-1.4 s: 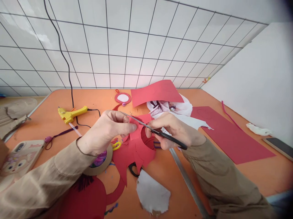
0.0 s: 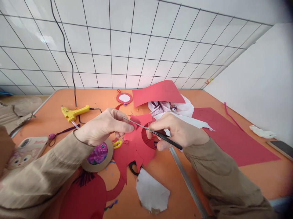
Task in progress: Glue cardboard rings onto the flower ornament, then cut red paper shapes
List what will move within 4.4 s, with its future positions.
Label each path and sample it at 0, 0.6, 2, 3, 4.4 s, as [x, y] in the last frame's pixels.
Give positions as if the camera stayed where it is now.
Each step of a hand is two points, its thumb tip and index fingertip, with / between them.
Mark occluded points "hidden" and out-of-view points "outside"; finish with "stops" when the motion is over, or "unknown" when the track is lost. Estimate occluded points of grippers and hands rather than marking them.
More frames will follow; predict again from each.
black-handled scissors: [152, 131] [154, 112] [156, 110] [159, 109] [156, 111]
small red paper cutout: [132, 124] [136, 120] [142, 122] stops
left hand: [135, 129]/[130, 132] [139, 116]/[135, 122] [143, 122]/[140, 124] [141, 119]/[139, 124] [148, 125]/[140, 126]
right hand: [153, 152]/[155, 142] [138, 128]/[141, 115] [145, 127]/[142, 111] [142, 125]/[143, 108] [144, 126]/[142, 111]

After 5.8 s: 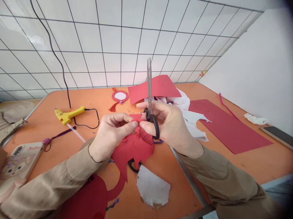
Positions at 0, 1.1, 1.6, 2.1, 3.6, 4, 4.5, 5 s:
black-handled scissors: [150, 107] [152, 106] [150, 106] [148, 109] [140, 120] [136, 127] stops
small red paper cutout: [137, 120] [138, 121] [136, 122] [134, 127] [126, 110] stops
left hand: [142, 121]/[136, 126] [143, 125]/[137, 127] [142, 125]/[135, 129] [135, 122]/[136, 131] [126, 111]/[125, 118] [126, 113]/[127, 120] [126, 113]/[128, 123] [125, 112]/[126, 121]
right hand: [138, 124]/[135, 108] [140, 123]/[137, 109] [140, 123]/[136, 108] [141, 126]/[135, 111] [135, 135]/[133, 129] [131, 144]/[130, 136] [131, 143]/[129, 136] [130, 142]/[131, 136]

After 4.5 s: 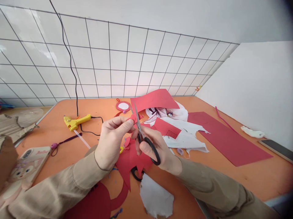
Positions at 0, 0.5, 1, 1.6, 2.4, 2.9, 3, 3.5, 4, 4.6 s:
black-handled scissors: [141, 132] [141, 131] [140, 131] [143, 126] [156, 116] [158, 117] [158, 117] [148, 123] [142, 128] [142, 130]
small red paper cutout: [134, 119] [133, 119] [132, 118] [131, 117] [143, 129] [143, 131] [143, 130] [136, 122] stops
left hand: [133, 120]/[135, 129] [133, 119]/[133, 126] [132, 118]/[132, 125] [132, 118]/[132, 124] [148, 132]/[145, 141] [150, 134]/[144, 136] [148, 132]/[143, 137] [138, 122]/[137, 127] [137, 120]/[137, 125] [136, 121]/[136, 127]
right hand: [139, 144]/[135, 141] [138, 143]/[136, 141] [137, 143]/[136, 141] [134, 138]/[139, 134] [146, 132]/[145, 118] [146, 130]/[147, 118] [144, 130]/[146, 119] [156, 136]/[145, 137] [147, 146]/[141, 142] [145, 145]/[140, 142]

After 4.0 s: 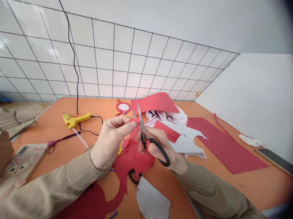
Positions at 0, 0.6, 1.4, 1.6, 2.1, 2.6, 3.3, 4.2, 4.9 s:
black-handled scissors: [143, 130] [143, 132] [143, 132] [143, 132] [146, 131] [150, 133] [154, 136] [156, 122] [157, 122]
small red paper cutout: [136, 122] [135, 123] [135, 123] [135, 123] [135, 123] [136, 125] [137, 128] [139, 131] [143, 137]
left hand: [138, 121]/[138, 126] [137, 123]/[137, 129] [138, 122]/[137, 129] [138, 122]/[137, 128] [139, 122]/[137, 128] [142, 125]/[138, 129] [141, 129]/[138, 131] [144, 131]/[142, 135] [143, 137]/[142, 143]
right hand: [148, 148]/[141, 144] [145, 147]/[140, 143] [146, 146]/[141, 144] [145, 147]/[141, 145] [149, 148]/[146, 144] [152, 153]/[154, 148] [157, 157]/[161, 151] [144, 138]/[146, 124] [147, 139]/[143, 125]

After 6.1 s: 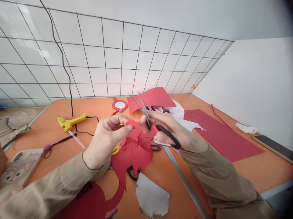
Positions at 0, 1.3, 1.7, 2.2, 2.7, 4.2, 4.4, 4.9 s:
black-handled scissors: [149, 119] [143, 130] [143, 131] [143, 132] [143, 131] [139, 128] stops
left hand: [138, 126]/[130, 128] [134, 125]/[130, 127] stops
right hand: [149, 138]/[145, 128] [149, 151]/[145, 142] [148, 154]/[144, 142] [145, 153]/[146, 143] [143, 149]/[146, 143] [143, 149]/[140, 140] [141, 149]/[140, 140] [136, 148]/[140, 140]

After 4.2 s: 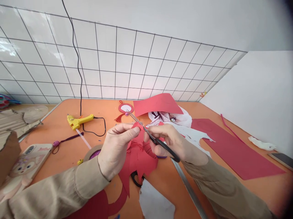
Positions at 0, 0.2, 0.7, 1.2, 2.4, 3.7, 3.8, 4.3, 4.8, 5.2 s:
black-handled scissors: [148, 132] [148, 133] [147, 133] [163, 118] [161, 117] [157, 120] [159, 120] [158, 122] [155, 122] [147, 134]
small red paper cutout: [138, 128] [138, 128] [137, 128] [145, 132] [148, 134] [146, 136] [146, 135] [145, 134] [141, 129] [136, 123]
left hand: [143, 127]/[137, 128] [143, 127]/[137, 128] [142, 128]/[137, 129] [147, 134]/[141, 136] [150, 139]/[148, 137] [148, 137]/[145, 144] [146, 134]/[145, 142] [147, 134]/[146, 141] [142, 129]/[140, 135] [137, 124]/[136, 131]
right hand: [153, 154]/[148, 144] [151, 154]/[148, 144] [145, 152]/[148, 144] [149, 135]/[152, 122] [150, 127]/[152, 118] [147, 134]/[149, 123] [148, 133]/[149, 122] [147, 132]/[149, 123] [163, 131]/[149, 133] [154, 148]/[145, 147]

